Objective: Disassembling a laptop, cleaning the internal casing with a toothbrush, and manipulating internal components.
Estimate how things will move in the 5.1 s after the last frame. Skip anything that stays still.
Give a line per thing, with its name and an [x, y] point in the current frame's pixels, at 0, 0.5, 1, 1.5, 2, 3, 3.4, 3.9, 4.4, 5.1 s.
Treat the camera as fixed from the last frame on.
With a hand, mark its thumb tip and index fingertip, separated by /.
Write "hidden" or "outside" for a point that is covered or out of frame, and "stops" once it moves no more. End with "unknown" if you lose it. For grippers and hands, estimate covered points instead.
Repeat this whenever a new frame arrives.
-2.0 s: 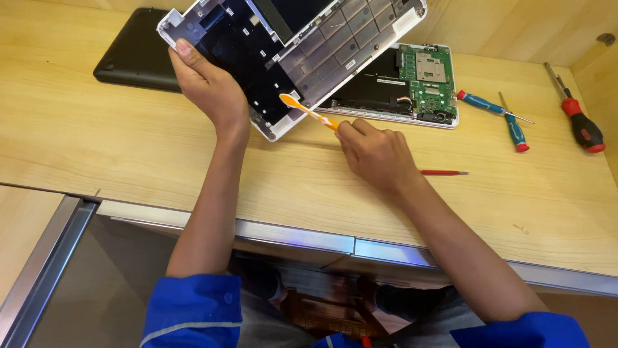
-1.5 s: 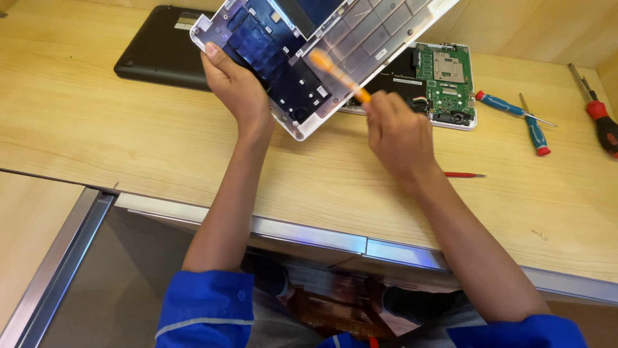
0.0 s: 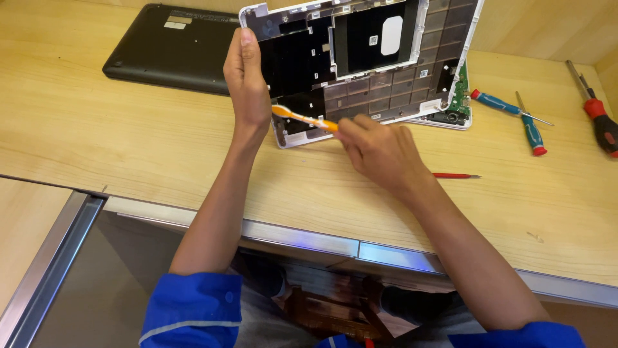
orange and white toothbrush: [321, 124] [346, 124] [336, 137] [328, 125] [326, 130] [318, 148] [343, 131] [309, 132] [346, 120] [381, 111]
left hand: [245, 35]/[253, 63] [240, 35]/[253, 62] [244, 37]/[254, 66] [244, 36]/[253, 66] [252, 40]/[259, 69] [232, 34]/[242, 63] [235, 35]/[245, 63] [240, 35]/[250, 62] [235, 35]/[244, 63] [239, 32]/[249, 57]
right hand: [341, 132]/[350, 137] [365, 128]/[375, 123] [355, 140]/[363, 142] [346, 137]/[356, 137] [344, 142]/[351, 144] [333, 154]/[346, 154] [360, 137]/[370, 135] [325, 141]/[338, 144] [364, 128]/[373, 127] [400, 122]/[407, 122]

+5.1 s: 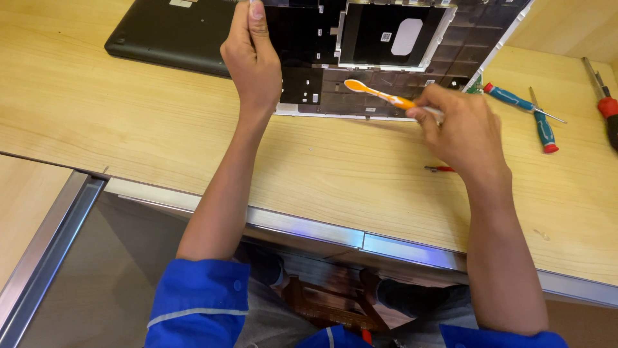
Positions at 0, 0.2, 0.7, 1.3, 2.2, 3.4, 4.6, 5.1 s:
white laptop bottom cover: [379, 48] [379, 48] [376, 47] [376, 48] [374, 50] [365, 48] [362, 44] [362, 44]
orange and white toothbrush: [394, 100] [394, 103] [392, 99] [387, 106] [390, 112] [516, 49] [449, 105] [441, 109]
left hand: [253, 9]/[262, 36] [253, 10]/[262, 39] [252, 12]/[261, 38] [251, 12]/[260, 38] [252, 12]/[258, 41] [248, 12]/[257, 36] [240, 8]/[250, 30] [240, 8]/[250, 31]
right hand: [413, 112]/[420, 113] [414, 116]/[420, 119] [416, 111]/[420, 113] [407, 113]/[412, 117] [409, 121]/[414, 130] [513, 74]/[517, 87] [470, 112]/[471, 109] [459, 117]/[460, 117]

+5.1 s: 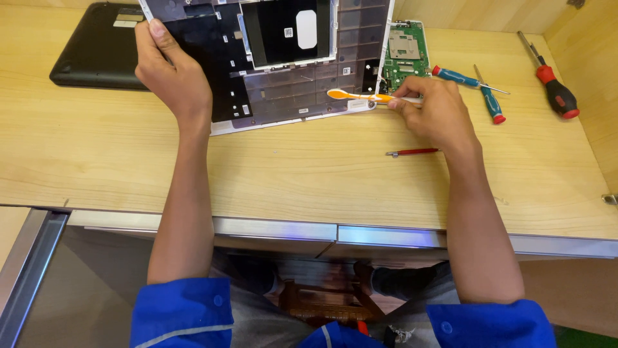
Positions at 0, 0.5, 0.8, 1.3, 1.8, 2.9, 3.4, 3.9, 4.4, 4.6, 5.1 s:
white laptop bottom cover: [283, 46] [284, 50] [297, 49] [314, 44] [318, 46] [320, 46] [317, 46] [318, 44] [321, 42] [322, 45] [324, 46]
orange and white toothbrush: [375, 98] [389, 42] [414, 29] [334, 52] [342, 47] [318, 55] [279, 113] [322, 58] [317, 58] [302, 65] [307, 64]
left hand: [151, 27]/[169, 47] [160, 30]/[176, 53] [167, 25]/[184, 48] [199, 30]/[221, 39] [207, 33]/[224, 39] [205, 43]/[228, 33] [204, 36]/[221, 28] [221, 47]/[225, 30] [228, 52]/[226, 29] [219, 49]/[229, 32] [219, 49]/[230, 32]
right hand: [391, 103]/[394, 103] [393, 64]/[399, 66] [406, 55]/[410, 60] [341, 75]/[351, 80] [335, 75]/[343, 79] [317, 82]/[323, 86] [292, 126]/[305, 127] [320, 85]/[324, 91] [312, 87]/[316, 95] [303, 93]/[308, 102] [309, 90]/[313, 99]

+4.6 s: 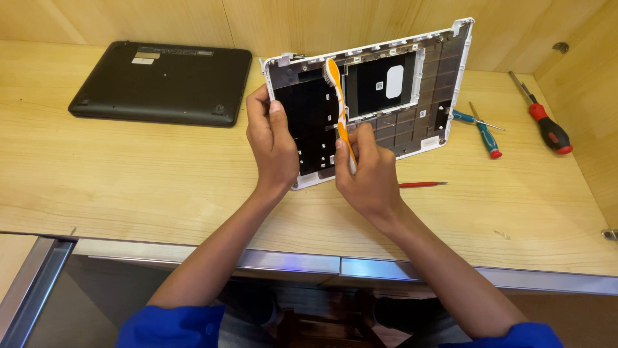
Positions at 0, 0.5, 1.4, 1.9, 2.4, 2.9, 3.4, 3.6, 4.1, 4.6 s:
orange and white toothbrush: [342, 116] [347, 115] [317, 121] [313, 120] [313, 122] [315, 122] [317, 141] [316, 142] [315, 137] [326, 132]
right hand: [343, 141]/[347, 149] [347, 138]/[351, 146] [325, 143]/[327, 143] [318, 144]/[322, 139] [318, 145]/[322, 141] [322, 144]/[325, 141] [325, 158]/[335, 160] [325, 160]/[335, 162] [326, 155]/[334, 156] [335, 151]/[344, 152]

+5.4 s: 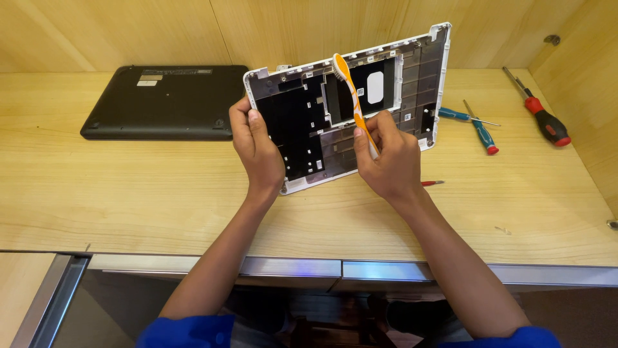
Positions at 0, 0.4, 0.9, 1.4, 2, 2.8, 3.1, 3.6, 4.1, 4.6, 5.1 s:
white laptop bottom cover: [350, 108] [347, 108] [346, 105] [343, 105] [335, 111] [339, 111] [338, 111] [332, 112] [332, 110] [332, 110] [352, 99]
orange and white toothbrush: [356, 108] [358, 106] [361, 105] [446, 68] [442, 73] [464, 73] [466, 74] [459, 73] [464, 71] [463, 72] [480, 73]
left hand: [247, 111]/[258, 99] [245, 112]/[257, 99] [244, 113]/[255, 100] [241, 111]/[250, 100] [227, 110]/[242, 103] [237, 108]/[234, 97] [230, 126]/[214, 111] [246, 147]/[228, 130] [297, 292]/[299, 280] [247, 194]/[232, 169] [267, 98]/[268, 86]
right hand: [360, 130]/[365, 135] [363, 130]/[367, 134] [364, 130]/[369, 134] [430, 99]/[431, 96] [431, 105]/[440, 100] [436, 103]/[436, 101] [440, 103]/[438, 101] [432, 103]/[432, 102] [435, 103]/[437, 103] [434, 103]/[435, 103] [450, 105]/[452, 101]

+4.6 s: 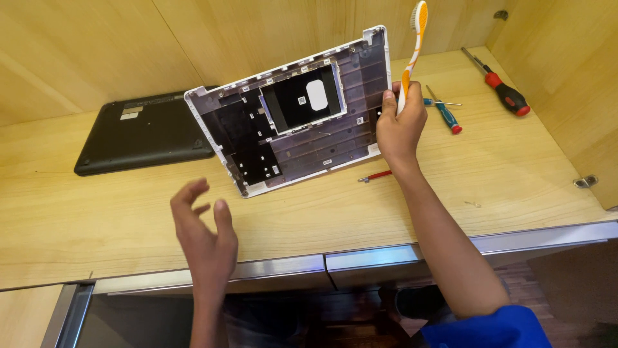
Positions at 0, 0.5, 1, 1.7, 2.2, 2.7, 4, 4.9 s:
white laptop bottom cover: [296, 113] [312, 100] [314, 95] [315, 97] [315, 96] [312, 99] [313, 101] [305, 108]
orange and white toothbrush: [412, 60] [428, 59] [432, 56] [433, 57] [430, 57] [431, 59] [432, 65] [448, 74]
left hand: [218, 204]/[202, 183] [228, 111]/[230, 99] [223, 114]/[229, 99] [220, 113]/[233, 97] [223, 123]/[231, 108] [224, 125]/[229, 116] [226, 136]/[242, 128] [220, 130]/[235, 137]
right hand: [391, 93]/[392, 93] [406, 93]/[408, 89] [410, 89]/[410, 84] [409, 90]/[409, 85] [406, 91]/[405, 85] [408, 93]/[407, 87] [407, 94]/[407, 89] [428, 103]/[436, 88]

